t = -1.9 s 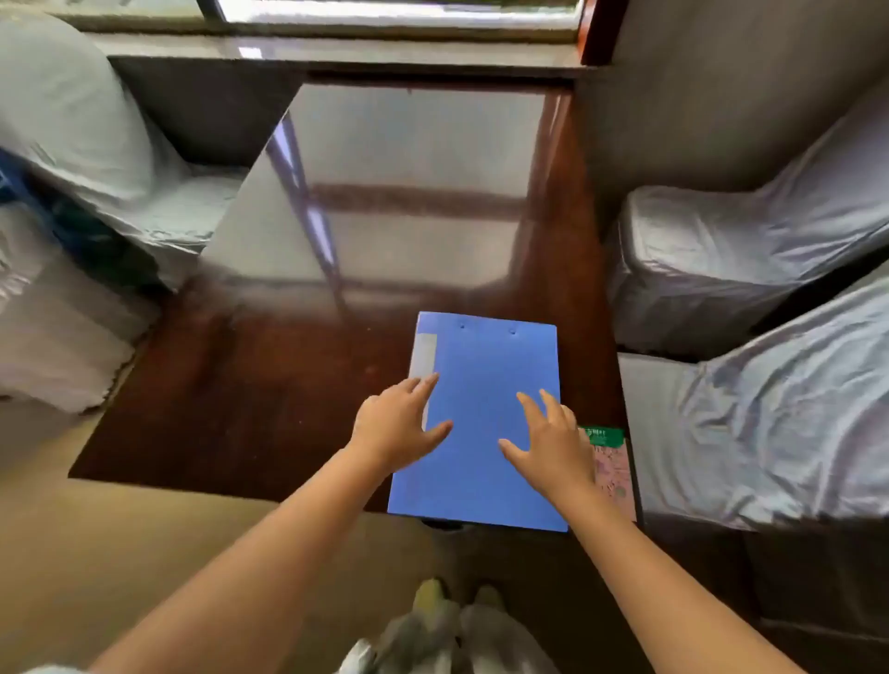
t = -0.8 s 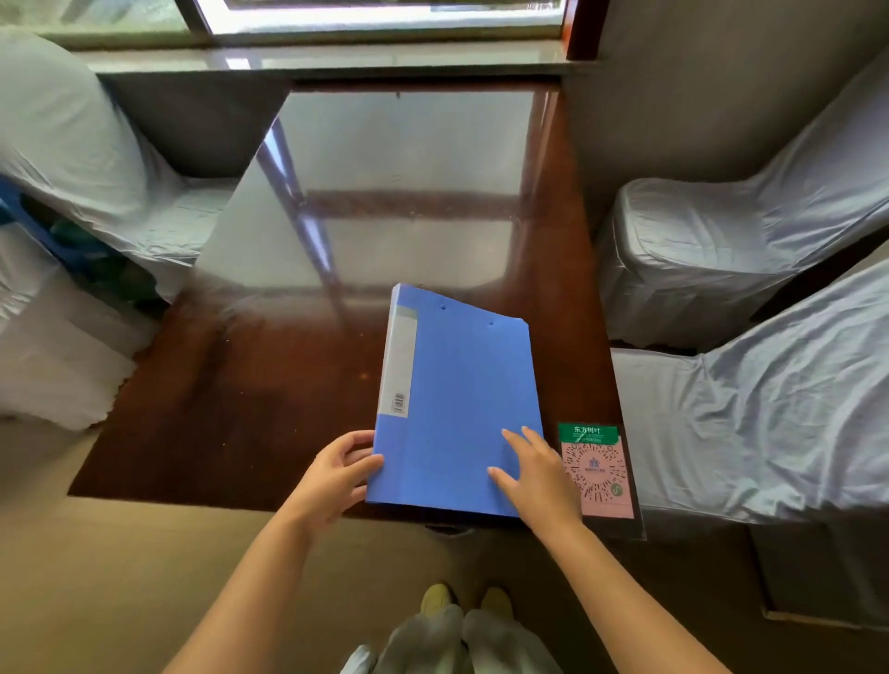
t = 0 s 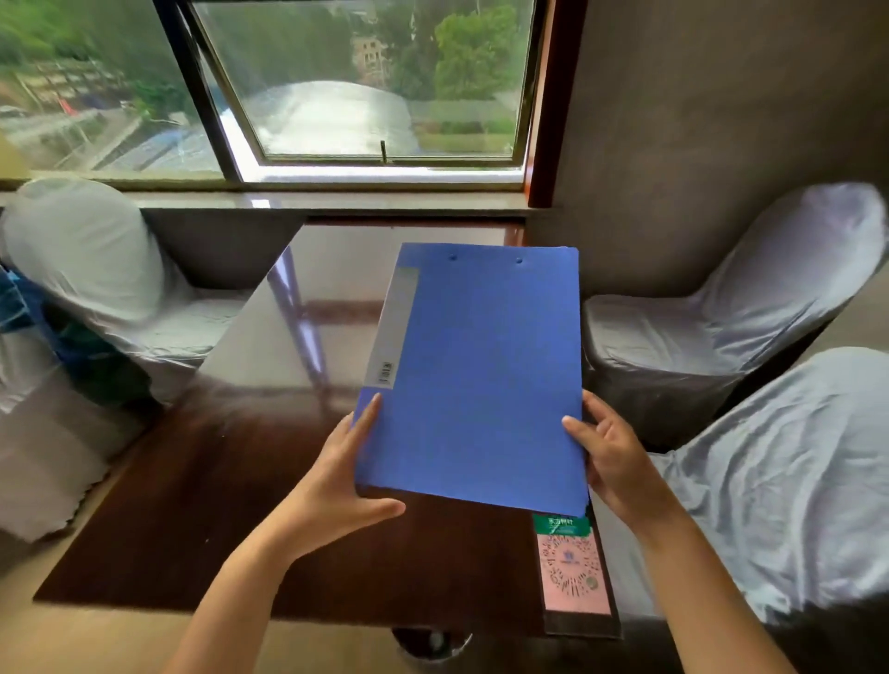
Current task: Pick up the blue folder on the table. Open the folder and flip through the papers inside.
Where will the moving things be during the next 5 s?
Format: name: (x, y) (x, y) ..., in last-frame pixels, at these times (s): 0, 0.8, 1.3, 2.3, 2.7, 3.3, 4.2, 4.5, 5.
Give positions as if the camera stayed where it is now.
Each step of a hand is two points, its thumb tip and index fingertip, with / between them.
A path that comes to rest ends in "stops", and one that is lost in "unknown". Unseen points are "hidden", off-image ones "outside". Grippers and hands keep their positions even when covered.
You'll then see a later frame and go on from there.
blue folder: (476, 372) (413, 291) (413, 332) (407, 328) (407, 327) (404, 319) (388, 323) (397, 327) (405, 324)
clipped drink menu papers: hidden (549, 314) (544, 338) (521, 320) (486, 318) (455, 319) (438, 315) (448, 316) (448, 321)
left hand: (399, 504)/(377, 391) (381, 362)/(379, 357) (393, 451)/(392, 426) (402, 460)/(396, 427) (421, 455)/(425, 428) (390, 452)/(384, 423) (381, 450)/(375, 417) (387, 455)/(385, 421) (383, 453)/(393, 416)
right hand: (560, 415)/(549, 387) (648, 374)/(649, 334) (646, 402)/(638, 357) (512, 374)/(586, 298) (321, 410)/(343, 334) (626, 433)/(638, 355) (648, 332)/(613, 285) (443, 372)/(465, 306) (376, 406)/(379, 357)

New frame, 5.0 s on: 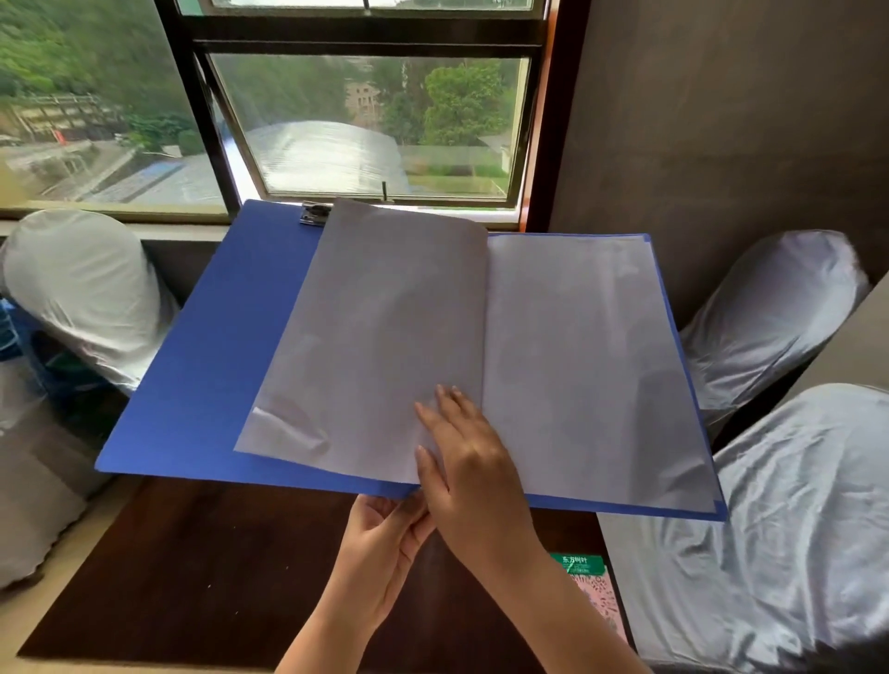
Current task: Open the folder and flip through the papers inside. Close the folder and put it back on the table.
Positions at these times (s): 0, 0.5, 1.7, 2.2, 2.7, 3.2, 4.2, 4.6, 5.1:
blue folder: (431, 361) (425, 360) (418, 370) (416, 372) (411, 366) (413, 367) (485, 373) (507, 389) (503, 418)
clipped drink menu papers: (482, 361) (474, 362) (479, 369) (461, 368) (462, 363) (457, 364) (507, 373) hidden hidden
left hand: (417, 491)/(425, 453) (411, 497)/(402, 469) (409, 499)/(405, 464) (403, 499)/(401, 458) (406, 498)/(399, 462) (395, 495)/(385, 461) (379, 437)/(402, 443) (391, 453)/(413, 447) (389, 466)/(411, 481)
right hand: (412, 444)/(415, 395) (657, 449)/(675, 380) (484, 434)/(491, 371) (437, 440)/(445, 385) (493, 410)/(499, 366) (652, 432)/(649, 388) (621, 453)/(621, 404) (648, 418)/(608, 393) (603, 470)/(593, 451)

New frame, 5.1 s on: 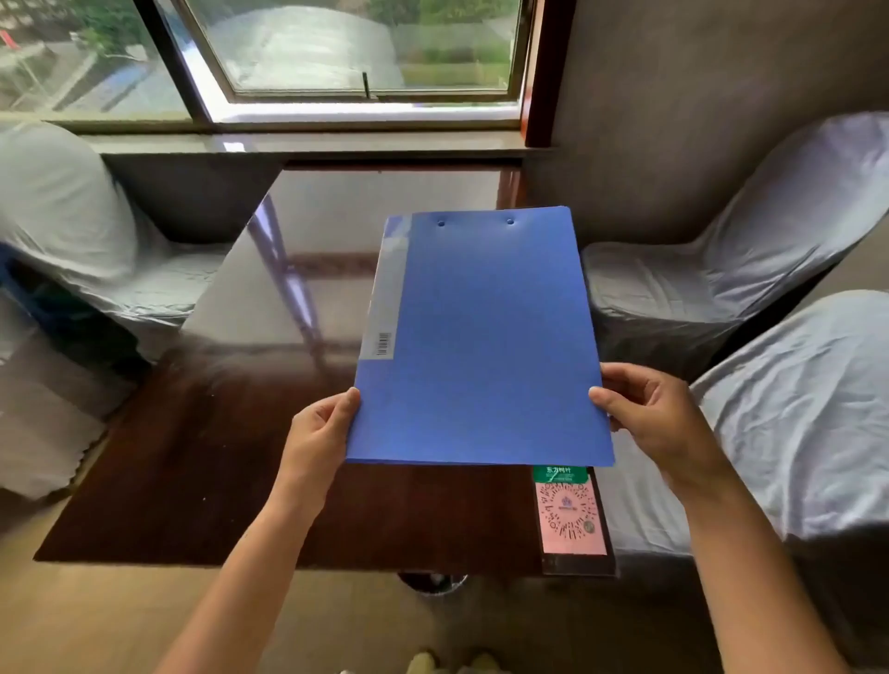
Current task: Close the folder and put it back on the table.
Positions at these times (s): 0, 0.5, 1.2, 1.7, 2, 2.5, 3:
blue folder: (479, 335) (449, 449) (448, 449) (449, 453) stops
left hand: (356, 388)/(380, 402) (361, 501)/(362, 526) (396, 544)/(386, 488) (395, 589)/(410, 538) (398, 586)/(411, 540) (400, 583)/(412, 540) (402, 575)/(413, 542)
right hand: (586, 387)/(576, 368) (532, 490)/(530, 486) (504, 553)/(510, 510) (502, 586)/(498, 543) (507, 584)/(503, 544) (515, 579)/(505, 545) (513, 574)/(506, 546)

